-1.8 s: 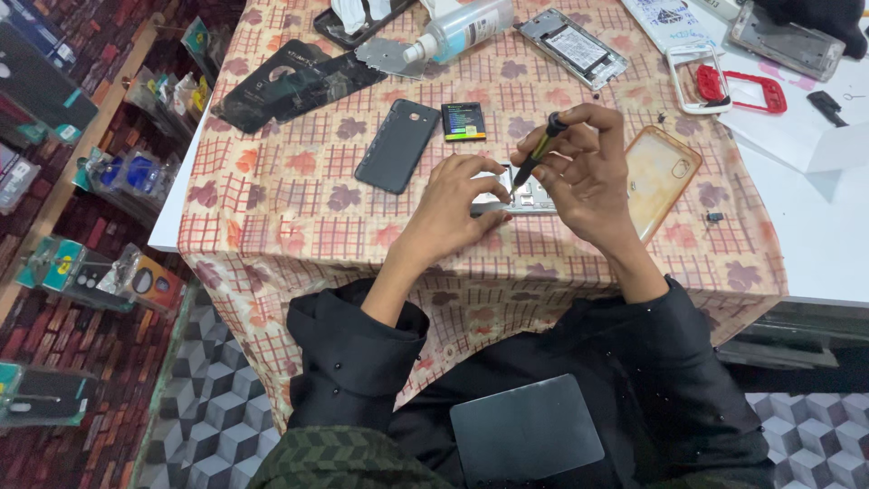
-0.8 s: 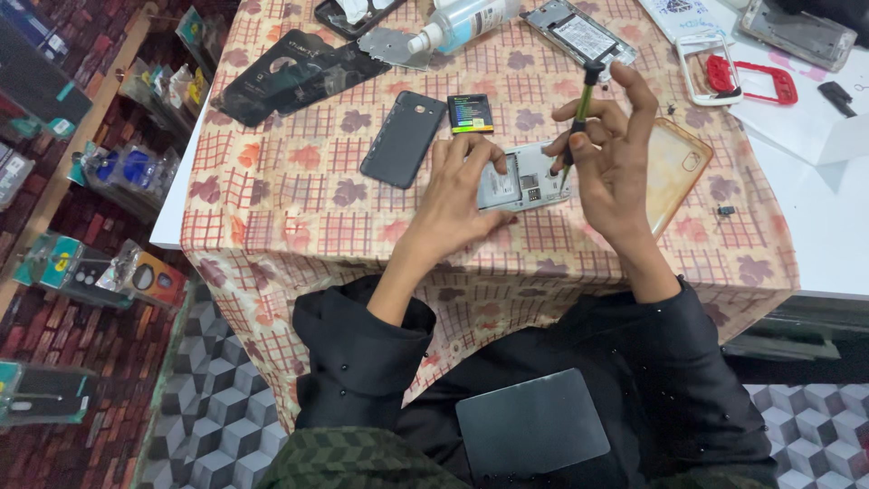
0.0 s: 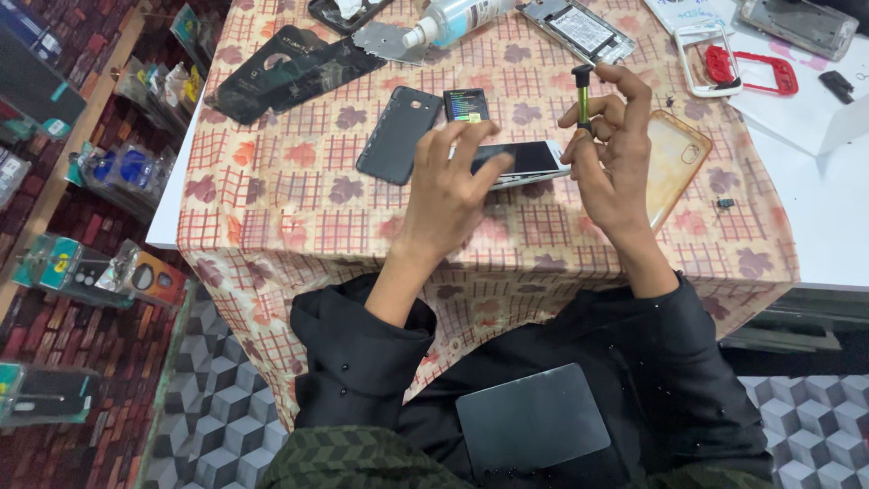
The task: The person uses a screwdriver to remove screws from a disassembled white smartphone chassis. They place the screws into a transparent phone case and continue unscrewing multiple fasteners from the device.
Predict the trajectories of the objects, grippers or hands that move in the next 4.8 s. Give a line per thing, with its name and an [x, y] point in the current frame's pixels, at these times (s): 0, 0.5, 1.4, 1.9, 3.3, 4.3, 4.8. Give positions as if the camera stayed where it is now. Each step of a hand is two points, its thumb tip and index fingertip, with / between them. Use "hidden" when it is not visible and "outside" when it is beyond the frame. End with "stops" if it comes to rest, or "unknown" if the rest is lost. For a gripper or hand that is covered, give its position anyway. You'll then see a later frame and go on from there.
white smartphone chassis: [513, 162] [504, 158] [434, 100] [384, 114] [510, 185] [517, 198] [512, 199]
black and green screwdriver: [582, 111] [603, 103] [504, 151] [515, 140] [666, 202] [755, 161] [760, 157]
left hand: [475, 177]/[500, 159] [469, 184]/[492, 158] [418, 130]/[410, 111] [395, 147]/[403, 125] [500, 175]/[495, 142] [496, 190]/[494, 156] [499, 200]/[481, 124]
right hand: [587, 139]/[608, 77] [600, 132]/[628, 78] [501, 161]/[496, 146] [500, 153]/[500, 151] [646, 185]/[645, 179] [706, 169]/[772, 133] [738, 153]/[742, 124]

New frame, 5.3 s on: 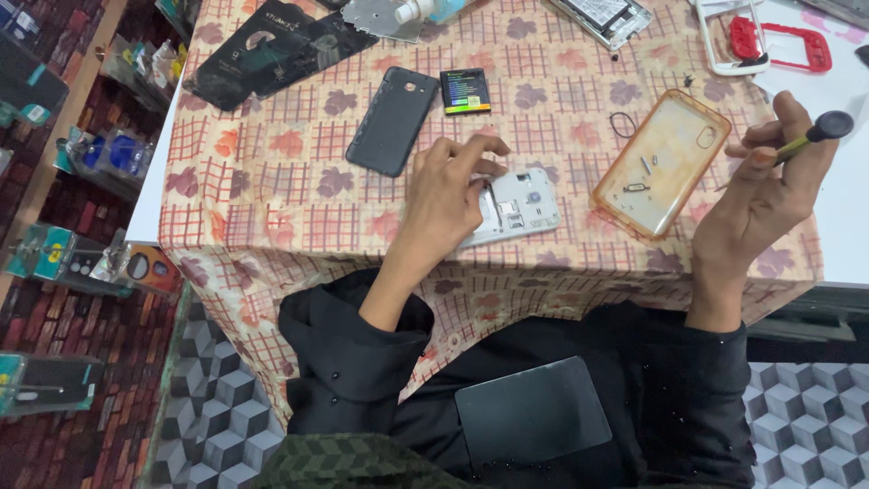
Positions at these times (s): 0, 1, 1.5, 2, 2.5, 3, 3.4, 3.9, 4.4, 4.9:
white smartphone chassis: [500, 211] [515, 211] [508, 215] [508, 215] [508, 210] [509, 210] [508, 227] [515, 252] [552, 246] [555, 246]
black and green screwdriver: [790, 149] [786, 158] [779, 155] [779, 156] [818, 172] [615, 276] [553, 293] [578, 304] [608, 296] [615, 297]
left hand: [478, 184]/[503, 149] [502, 264]/[516, 118] [496, 179]/[482, 97] [471, 148]/[475, 102] [504, 229]/[506, 147] [500, 251]/[507, 159] [507, 228]/[509, 161] [531, 265]/[517, 178] [541, 245]/[521, 218] [529, 246]/[518, 230]
right hand: [761, 150]/[782, 102] [757, 150]/[771, 119] [759, 144]/[763, 120] [759, 144]/[763, 125] [796, 171]/[829, 131] [590, 270]/[607, 236] [542, 284]/[554, 234] [523, 301]/[582, 236] [563, 293]/[652, 235] [568, 287]/[657, 236]

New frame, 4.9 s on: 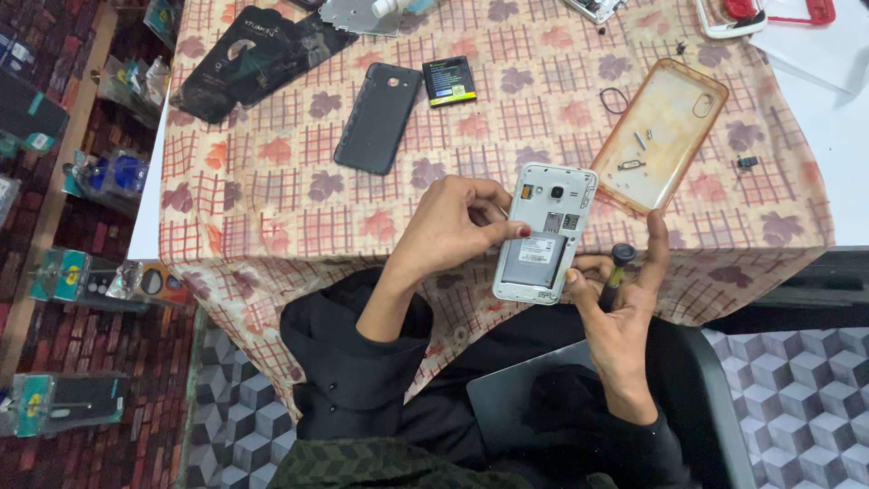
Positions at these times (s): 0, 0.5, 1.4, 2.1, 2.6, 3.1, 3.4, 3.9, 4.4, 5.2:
white smartphone chassis: [545, 234] [544, 238] [539, 243] [519, 201] [508, 196] [493, 204] [504, 208] [504, 219] [504, 215] [522, 199]
black and green screwdriver: [614, 280] [599, 282] [599, 278] [618, 282] hidden hidden hidden [606, 391] [660, 273] [619, 255]
left hand: [522, 234]/[511, 219] [524, 238]/[511, 222] [524, 238]/[521, 213] [498, 194]/[497, 168] [490, 183]/[489, 153] [466, 184]/[498, 147] [487, 183]/[509, 159] [497, 181]/[502, 168] [490, 264]/[500, 204] [520, 273]/[517, 132]
right hand: [565, 273]/[654, 214] [553, 286]/[617, 220] [551, 284]/[611, 219] [600, 294]/[599, 255] outside/[568, 476] outside outside/[617, 480] [621, 403]/[596, 380] [637, 291]/[759, 255] [599, 249]/[679, 270]

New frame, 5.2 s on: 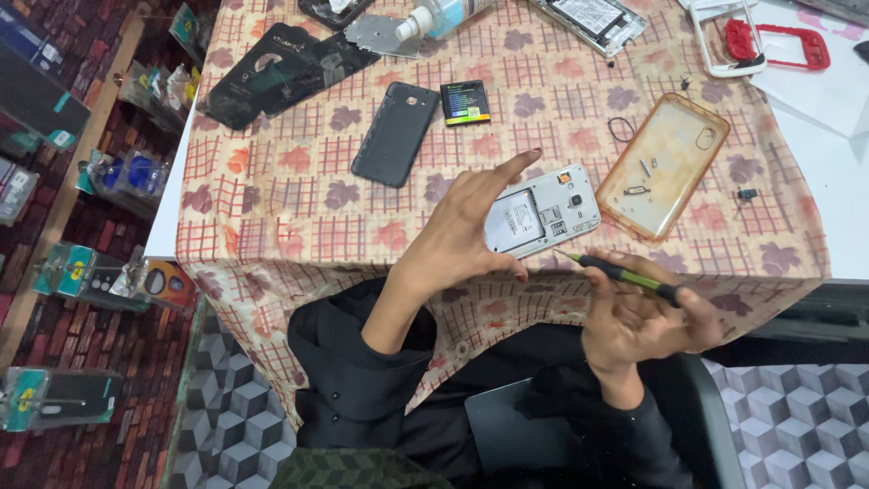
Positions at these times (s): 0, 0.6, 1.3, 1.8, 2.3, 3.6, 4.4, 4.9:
white smartphone chassis: [536, 215] [533, 222] [519, 199] [523, 210] [529, 206] stops
black and green screwdriver: [625, 274] [613, 285] [621, 283] [638, 297] [633, 287] [729, 182] [716, 183] [720, 186]
left hand: [527, 288]/[531, 153] [486, 227]/[518, 152] [462, 208]/[491, 145] [490, 224]/[490, 174] [506, 233]/[502, 183] [518, 265]/[512, 240] [516, 266]/[513, 242] [529, 265]/[534, 241]
right hand: [605, 268]/[682, 291] [587, 272]/[649, 302] [599, 275]/[663, 301] [613, 290]/[691, 325] [614, 284]/[686, 304] [701, 192]/[793, 166] [687, 188]/[777, 167] [689, 193]/[784, 180]

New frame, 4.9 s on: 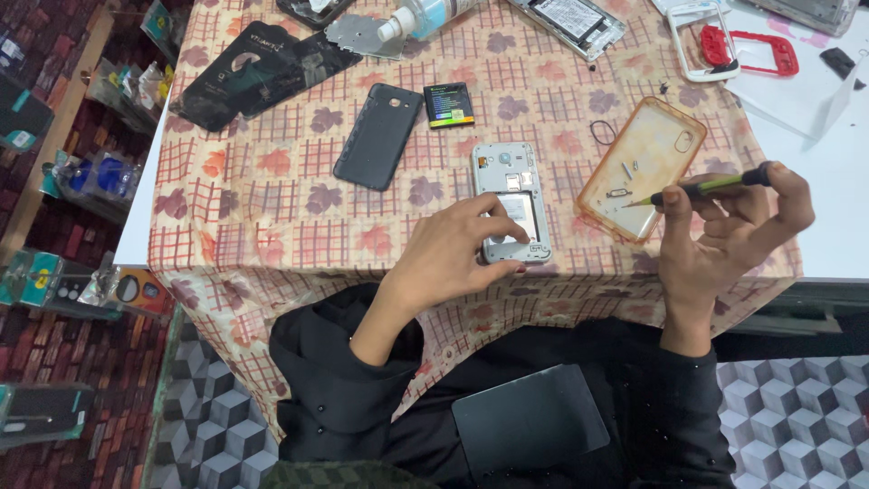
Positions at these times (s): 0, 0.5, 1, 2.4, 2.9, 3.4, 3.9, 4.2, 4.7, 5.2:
black and green screwdriver: [699, 189] [686, 185] [680, 188] [691, 178] [684, 181] [687, 181] [678, 186] [673, 185] [690, 182] [718, 172]
left hand: [515, 269]/[519, 244] [517, 270]/[521, 246] [517, 269]/[521, 246] [528, 222]/[530, 213] [523, 224]/[525, 218] [519, 227]/[523, 218] [519, 227]/[523, 220] [519, 227]/[524, 219] [542, 226]/[544, 215] [584, 194]/[591, 189]
right hand: [669, 195]/[761, 183] [662, 192]/[749, 170] [654, 198]/[733, 179] [660, 188]/[746, 168] [659, 189]/[743, 172] [660, 188]/[743, 174] [649, 194]/[730, 175] [646, 195]/[725, 174] [661, 191]/[750, 173] [692, 175]/[791, 152]

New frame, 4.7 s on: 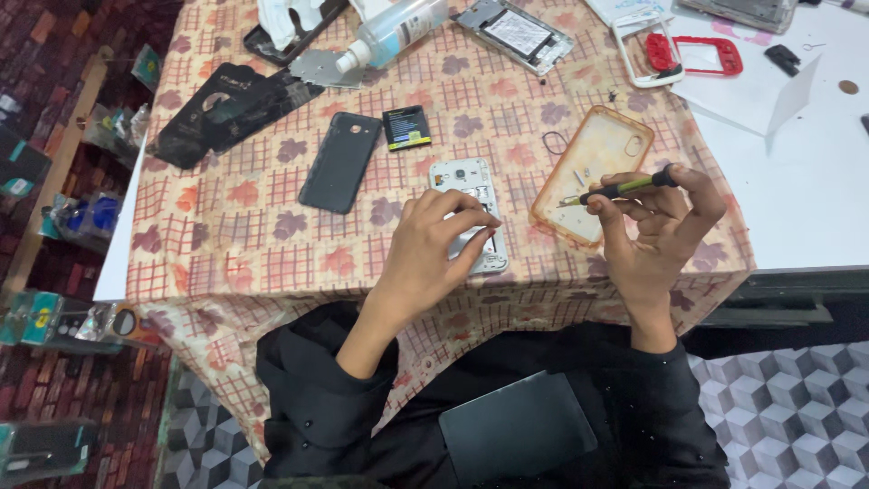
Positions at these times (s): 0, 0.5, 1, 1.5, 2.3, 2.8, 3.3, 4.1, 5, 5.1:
black and green screwdriver: [622, 187] [651, 175] [655, 175] [654, 175] [662, 173] [665, 171] [667, 173] [665, 174] [565, 230] [549, 232]
left hand: [488, 238]/[490, 228] [534, 204]/[541, 199] [544, 222]/[552, 201] [551, 211]/[551, 199] [567, 208]/[558, 195] [575, 206]/[552, 191] [572, 205]/[549, 186] [572, 204]/[554, 186] [501, 250]/[491, 240] [491, 257]/[483, 238]
right hand: [600, 197]/[671, 176] [628, 180]/[714, 153] [632, 181]/[717, 154] [632, 179]/[715, 148] [644, 176]/[726, 149] [652, 172]/[733, 138] [656, 172]/[737, 143] [651, 173]/[735, 143] [552, 242]/[619, 207] [535, 245]/[591, 214]

